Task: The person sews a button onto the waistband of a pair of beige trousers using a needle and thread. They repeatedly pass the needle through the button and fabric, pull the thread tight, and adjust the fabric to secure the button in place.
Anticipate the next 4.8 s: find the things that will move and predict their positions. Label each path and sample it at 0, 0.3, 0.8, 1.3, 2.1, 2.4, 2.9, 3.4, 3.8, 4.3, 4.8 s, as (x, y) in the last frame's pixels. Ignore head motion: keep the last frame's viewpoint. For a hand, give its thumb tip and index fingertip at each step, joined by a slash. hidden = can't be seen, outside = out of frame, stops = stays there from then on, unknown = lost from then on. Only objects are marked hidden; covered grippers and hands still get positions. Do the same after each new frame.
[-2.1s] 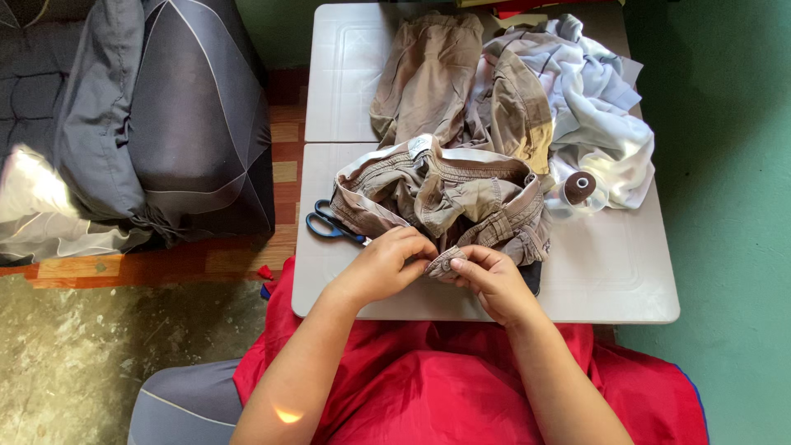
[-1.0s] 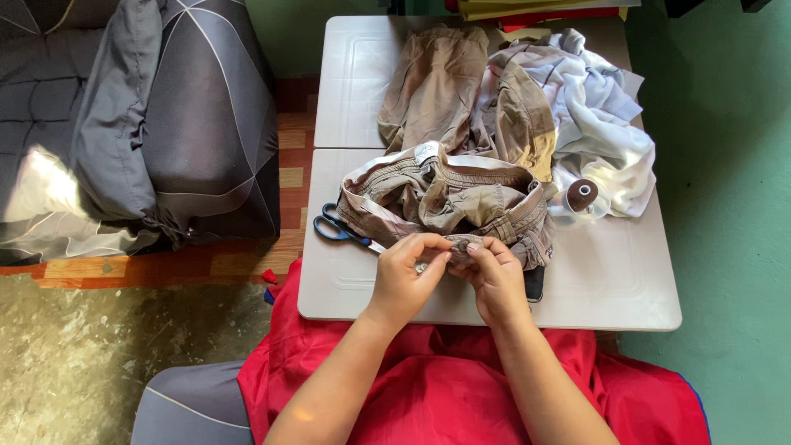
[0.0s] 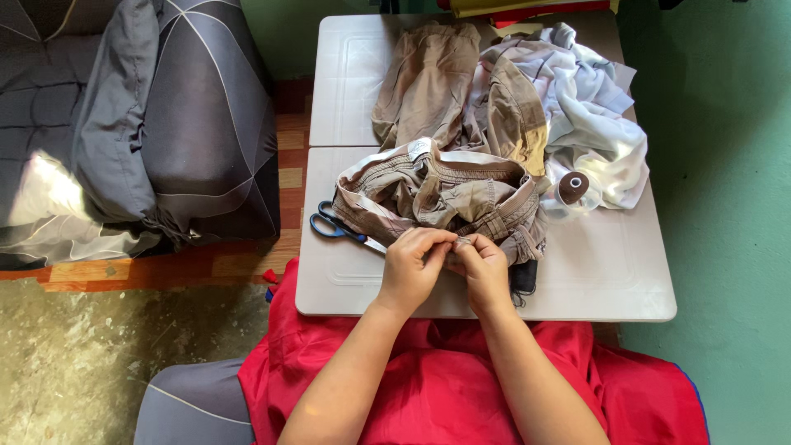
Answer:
left hand: (446, 244)/(450, 235) (447, 246)/(450, 242) (439, 250)/(436, 241) stops
right hand: (460, 244)/(459, 248) (458, 245)/(455, 250) (456, 246)/(453, 246) (447, 258)/(449, 251) (447, 258)/(449, 252) (450, 256)/(453, 251) (530, 238)/(532, 232) (495, 246)/(494, 234) (449, 257)/(451, 248) (498, 243)/(500, 241) (513, 237)/(513, 229)

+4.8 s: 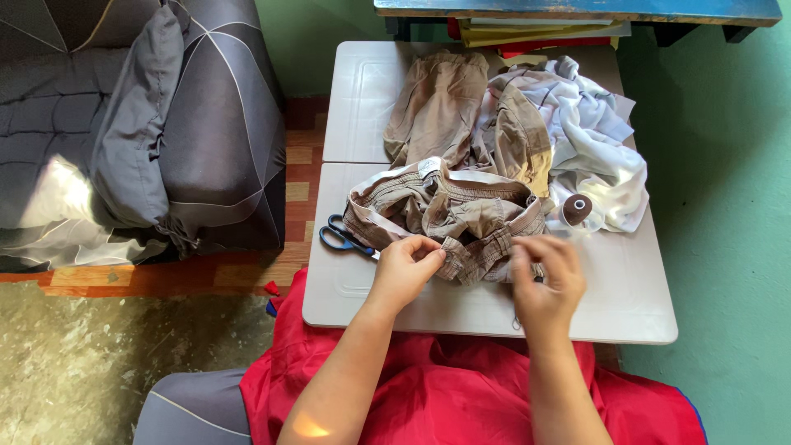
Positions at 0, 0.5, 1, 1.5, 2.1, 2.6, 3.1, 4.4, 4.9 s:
left hand: (442, 253)/(439, 252) (446, 256)/(442, 253) (460, 259)/(464, 247) (463, 262)/(462, 244) (462, 261)/(464, 245) (464, 262)/(467, 245) (465, 263)/(467, 246) (457, 253)/(460, 243) (465, 254)/(468, 248)
right hand: (518, 247)/(518, 239) (461, 264)/(461, 254) (482, 256)/(481, 254) (511, 248)/(508, 244) (559, 236)/(560, 231) (473, 261)/(476, 252) (498, 257)/(498, 255) (481, 261)/(477, 253) (470, 274)/(467, 260)

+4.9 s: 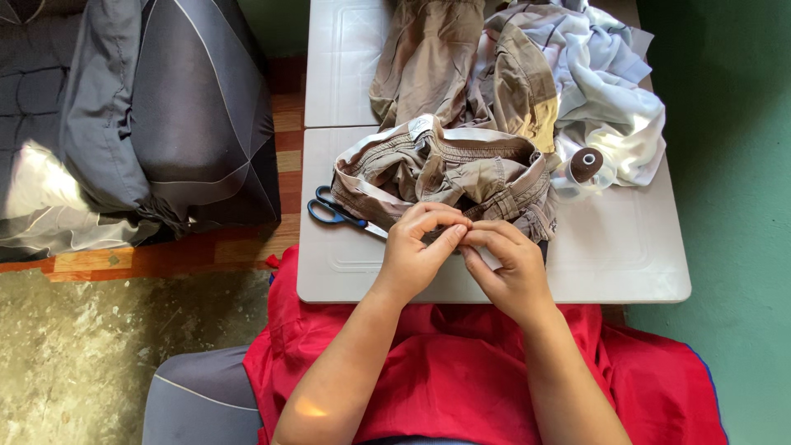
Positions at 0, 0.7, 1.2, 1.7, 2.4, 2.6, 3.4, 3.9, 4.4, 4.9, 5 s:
sewing needle with thread: hidden hidden hidden hidden hidden hidden (438, 215) (447, 223) (456, 231) stops
left hand: (460, 230)/(463, 223) (438, 228)/(438, 226) (420, 223)/(423, 216) (364, 205)/(364, 197) (473, 241)/(454, 226) (455, 234)/(453, 223) (435, 242)/(445, 225) (437, 244)/(438, 233) (447, 249)/(446, 239) stops
right hand: (466, 251)/(463, 237) (482, 228)/(483, 213) (463, 233)/(463, 211) (493, 212)/(494, 202) (478, 224)/(483, 216) (476, 227)/(483, 217) (476, 226)/(474, 213) stops

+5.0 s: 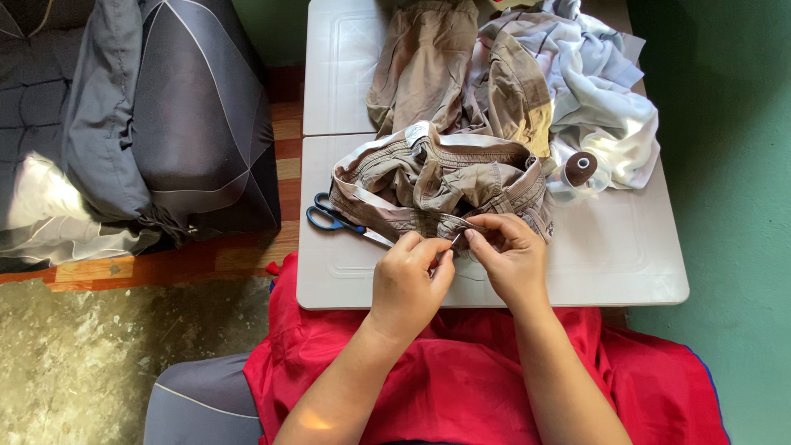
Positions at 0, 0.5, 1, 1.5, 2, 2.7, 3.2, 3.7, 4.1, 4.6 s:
left hand: (449, 254)/(447, 245) (449, 257)/(448, 247) (449, 253)/(449, 247) (450, 253)/(445, 250) (450, 247)/(449, 240) (440, 239)/(448, 226) (443, 229)/(447, 234) (435, 217)/(436, 221) (438, 222)/(438, 221) (439, 225)/(438, 224)
right hand: (470, 234)/(471, 222) (465, 239)/(468, 227) (464, 243)/(465, 230) (469, 240)/(472, 226) (462, 244)/(464, 231) (465, 247)/(464, 232) (461, 249)/(458, 233) (460, 245)/(457, 233) stops

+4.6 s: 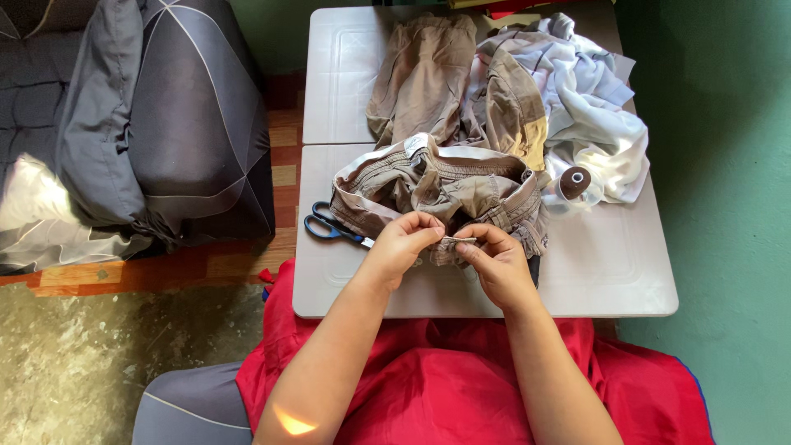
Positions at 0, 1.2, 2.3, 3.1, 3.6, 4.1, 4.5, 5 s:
sewing needle with thread: hidden (448, 240) hidden hidden hidden (446, 256) hidden hidden
left hand: (438, 231)/(438, 230) (441, 231)/(440, 230) (364, 188)/(366, 183) (409, 217)/(419, 211) (443, 261)/(446, 253) (435, 251)/(436, 248) (404, 215)/(410, 216) (314, 184)/(321, 184)
right hand: (462, 248)/(461, 235) (457, 255)/(456, 247) (464, 258)/(461, 256) (471, 267)/(460, 259) (470, 271)/(462, 263) (477, 268)/(469, 261) (480, 266)/(474, 261) (488, 263)/(484, 256)

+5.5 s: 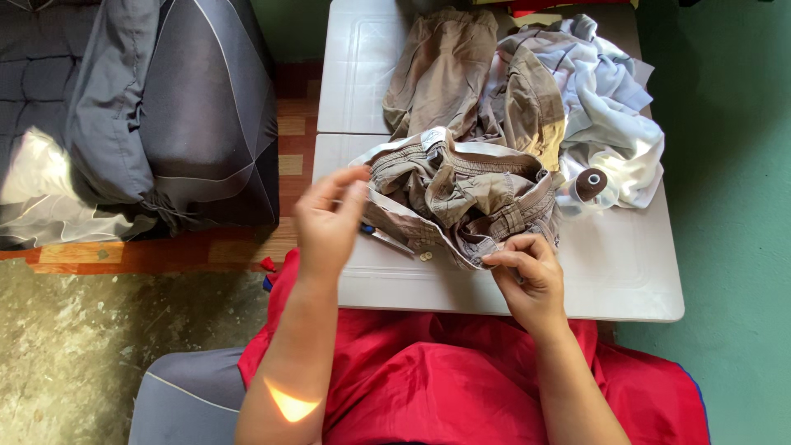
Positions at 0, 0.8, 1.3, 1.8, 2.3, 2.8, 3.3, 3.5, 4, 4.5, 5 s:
sewing needle with thread: hidden hidden (460, 249) (469, 262) (469, 263) (468, 259) (438, 231) (425, 218) (481, 254) hidden hidden
left hand: (363, 185)/(365, 170) (469, 261)/(467, 249) (449, 239)/(452, 241) (455, 252)/(462, 252) (455, 255)/(462, 255) (453, 257)/(460, 255) (421, 227)/(433, 221) (427, 230)/(430, 218) (463, 267)/(470, 257) (463, 271)/(469, 261) (468, 272)/(463, 276)
right hand: (495, 266)/(488, 258) (489, 259)/(489, 248) (493, 261)/(493, 253) (483, 261)/(493, 252) (483, 256)/(498, 242) (479, 260)/(500, 243) (491, 251)/(511, 239) (493, 252)/(515, 236) (493, 252)/(515, 233) (489, 252)/(512, 234) (483, 255)/(503, 242)

